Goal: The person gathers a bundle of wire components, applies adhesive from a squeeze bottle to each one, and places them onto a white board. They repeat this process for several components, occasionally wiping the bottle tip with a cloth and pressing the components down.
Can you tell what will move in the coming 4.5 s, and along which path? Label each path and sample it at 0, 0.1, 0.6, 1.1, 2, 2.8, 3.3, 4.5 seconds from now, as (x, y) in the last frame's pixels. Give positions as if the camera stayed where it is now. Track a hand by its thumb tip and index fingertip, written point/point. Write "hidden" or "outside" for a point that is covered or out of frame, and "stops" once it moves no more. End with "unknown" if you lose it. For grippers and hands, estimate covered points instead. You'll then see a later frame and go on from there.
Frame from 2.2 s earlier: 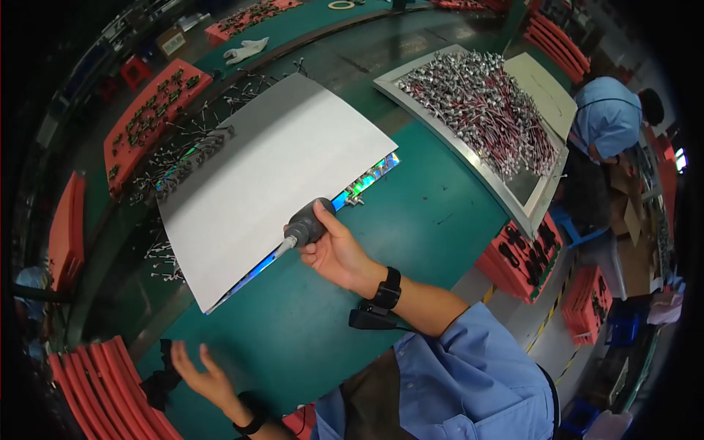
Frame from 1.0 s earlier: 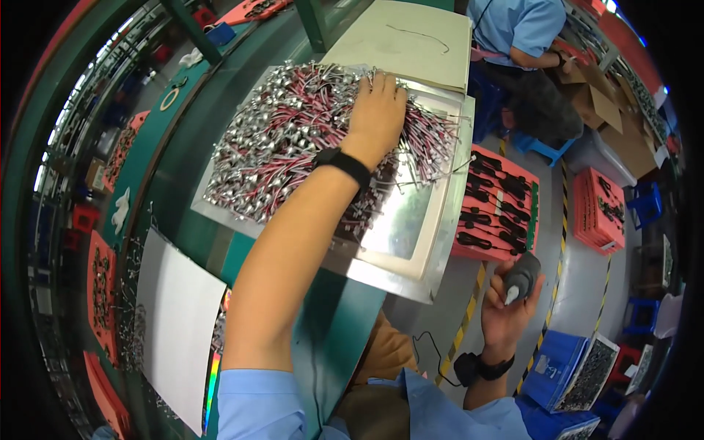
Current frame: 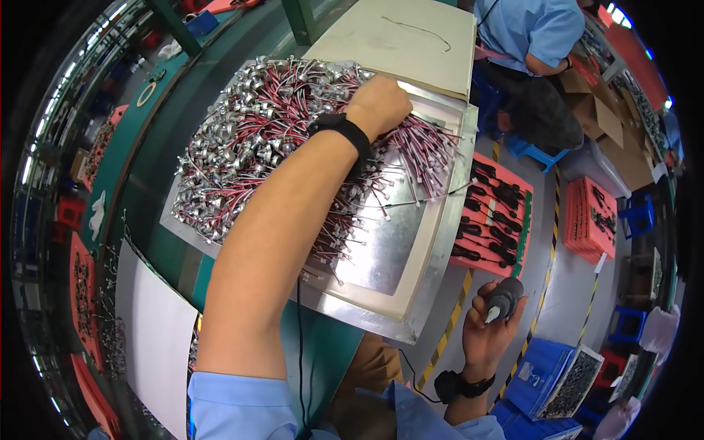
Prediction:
dark gray squeeze bottle: (504, 298) (506, 301) (520, 322) (442, 366) (197, 413) (161, 397) (175, 390) (161, 408)
bundle of red-wired metal components: (405, 130) (406, 120) (278, 29) (92, 420) outside stops
metal component with wire lead: hidden hidden hidden hidden hidden hidden (186, 439) outside
left hand: (391, 110)/(391, 108) (391, 100)/(391, 98) outside (79, 381)/(68, 375) outside outside (187, 439)/(182, 437) outside
right hand: (527, 297)/(503, 281) (528, 300)/(507, 284) (542, 323)/(521, 302) (476, 365)/(433, 346) (188, 412)/(182, 404) (151, 393)/(152, 391) (164, 385)/(166, 382) (151, 404)/(150, 402)

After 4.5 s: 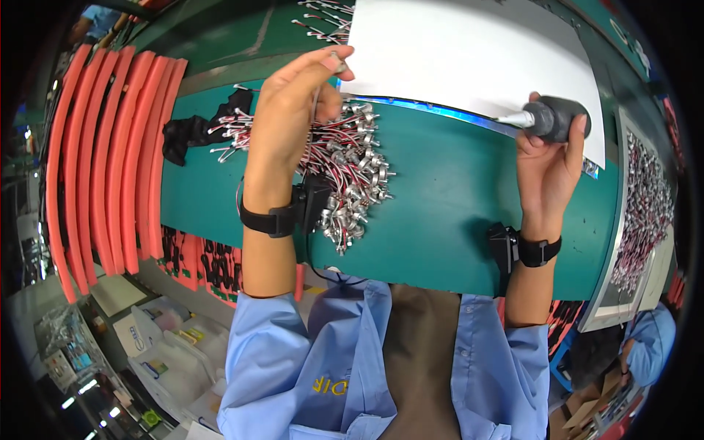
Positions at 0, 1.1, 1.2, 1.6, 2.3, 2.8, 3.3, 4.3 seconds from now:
dark gray squeeze bottle: (553, 119) (568, 141) (568, 143) (569, 159) (569, 155) (563, 150) (564, 150) (574, 185)
metal component with wire lead: (337, 64) (443, 118) (436, 119) (437, 139) (370, 134) (325, 133) (406, 143) (455, 140)
left hand: (333, 61)/(339, 51) (442, 121)/(448, 105) (437, 126)/(444, 112) (431, 148)/(440, 130) (364, 145)/(368, 117) (329, 136)/(315, 108) (412, 151)/(404, 128) (452, 149)/(451, 129)
right hand: (582, 123)/(558, 99) (594, 153)/(566, 116) (596, 157)/(568, 118) (594, 179)/(575, 126) (595, 175)/(570, 123) (590, 165)/(566, 120) (593, 168)/(568, 120) (582, 211)/(593, 152)

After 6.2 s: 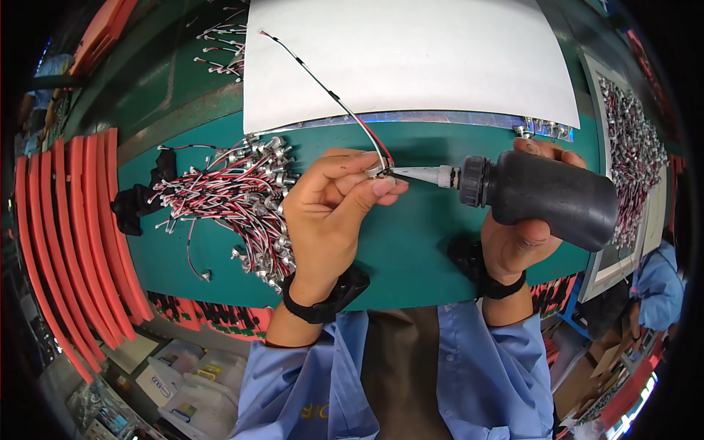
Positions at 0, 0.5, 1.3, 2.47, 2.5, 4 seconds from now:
dark gray squeeze bottle: hidden (537, 195) (588, 139) (599, 156) (598, 154) (568, 129)
bundle of red-wired metal components: (242, 198) (242, 198) (242, 198) (242, 198) (242, 198) (234, 178)
metal component with wire lead: hidden (379, 174) (354, 217) outside outside hidden

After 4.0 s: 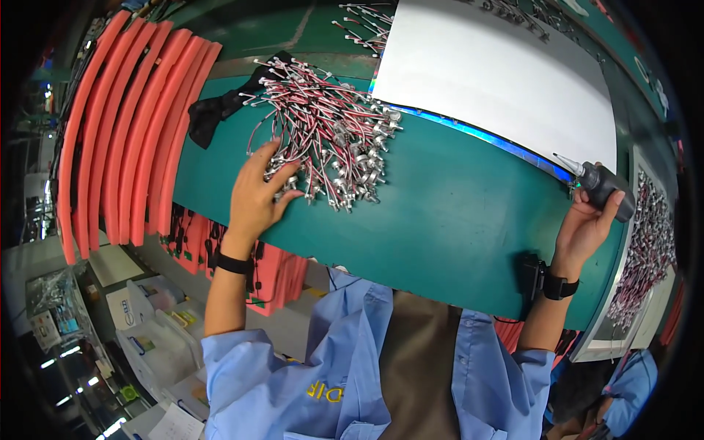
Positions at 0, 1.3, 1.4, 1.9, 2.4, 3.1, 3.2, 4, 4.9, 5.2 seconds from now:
dark gray squeeze bottle: (603, 189) (595, 184) (592, 183) (591, 190) (591, 191) (585, 184) (585, 180) (593, 194) (567, 187) (566, 193)
bundle of red-wired metal components: (328, 132) (294, 103) (269, 110) (277, 110) (314, 111) stops
left hand: (297, 200)/(297, 165) (312, 158)/(319, 139) (340, 113)/(342, 94) (324, 147)/(324, 145) (332, 131)/(322, 123) (263, 64)/(255, 47) (254, 57)/(252, 42) (328, 100)/(331, 83) (444, 156)/(447, 139) (443, 162)/(448, 148)
right hand: (619, 196)/(606, 172) (610, 188)/(595, 163) (608, 188)/(594, 163) (608, 196)/(593, 171) (606, 197)/(594, 174) (591, 178)/(576, 172) (591, 177)/(577, 171) (596, 192)/(584, 182) (575, 206)/(580, 157) (564, 210)/(584, 162)

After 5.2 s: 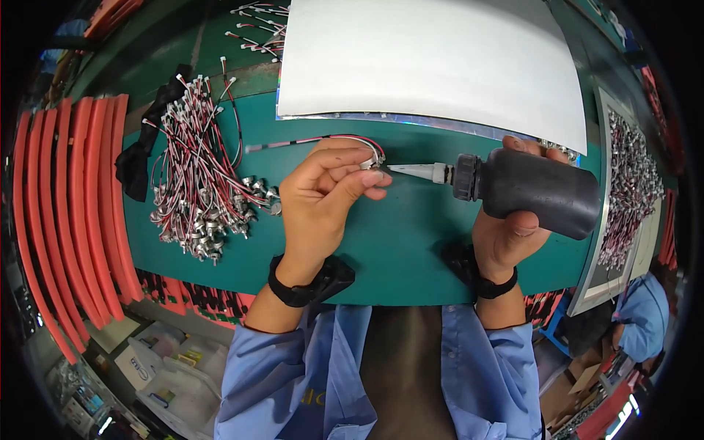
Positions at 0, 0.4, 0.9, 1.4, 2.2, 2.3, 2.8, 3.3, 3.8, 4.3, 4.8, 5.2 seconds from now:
dark gray squeeze bottle: (528, 190) (523, 190) (521, 189) (523, 189) (536, 178) (549, 165) (595, 174) (597, 180) (592, 177) (594, 177) (598, 178) (599, 174)
metal component with wire lead: (373, 163) (373, 168) (374, 169) (374, 168) (371, 169) (368, 166) (407, 161) outside outside stops
left hand: (366, 175)/(368, 157) (366, 177)/(369, 160) (367, 177)/(367, 158) (366, 177)/(369, 161) (363, 177)/(362, 154) (359, 174)/(358, 154) (352, 171)/(354, 143) outside outside outside (287, 94)/(287, 88) (227, 216)/(213, 206)
right hand: (527, 227)/(548, 138) (522, 228)/(544, 135) (516, 226)/(539, 135) (513, 225)/(543, 138) (532, 204)/(556, 134) (556, 185)/(563, 128) (610, 183)/(595, 157) (609, 189)/(594, 165) (604, 182)/(588, 163) (604, 181)/(588, 162) (610, 181)/(594, 166) (615, 177)/(600, 158)

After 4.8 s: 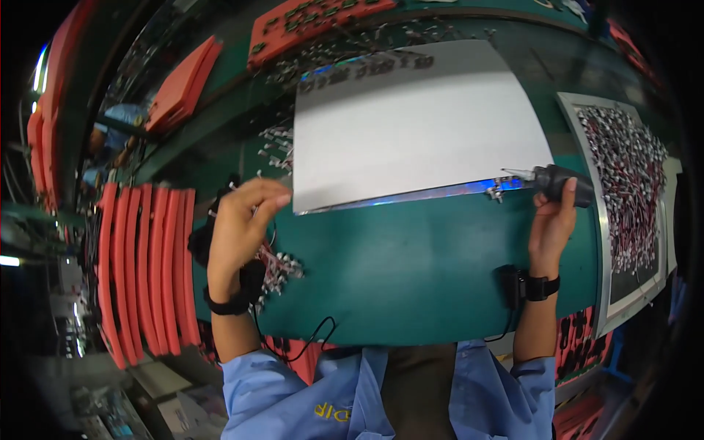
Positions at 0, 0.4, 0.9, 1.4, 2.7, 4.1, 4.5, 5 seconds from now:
dark gray squeeze bottle: (561, 186) (554, 182) (520, 183) (523, 184) (500, 199) (487, 235) (487, 233) (491, 223)
metal component with wire lead: hidden hidden (284, 263) (261, 274) (376, 211) (388, 229) stops
left hand: (281, 203)/(282, 199) (265, 275)/(256, 268) (306, 278)/(295, 270) (263, 274)/(259, 269) (377, 219)/(376, 204) (385, 237)/(382, 223) stops
right hand: (573, 183)/(554, 177) (568, 175)/(550, 167) (533, 180)/(515, 172) (534, 181)/(510, 173) (505, 214)/(510, 159) (466, 268)/(518, 188) (463, 267)/(517, 187) (474, 247)/(517, 175)

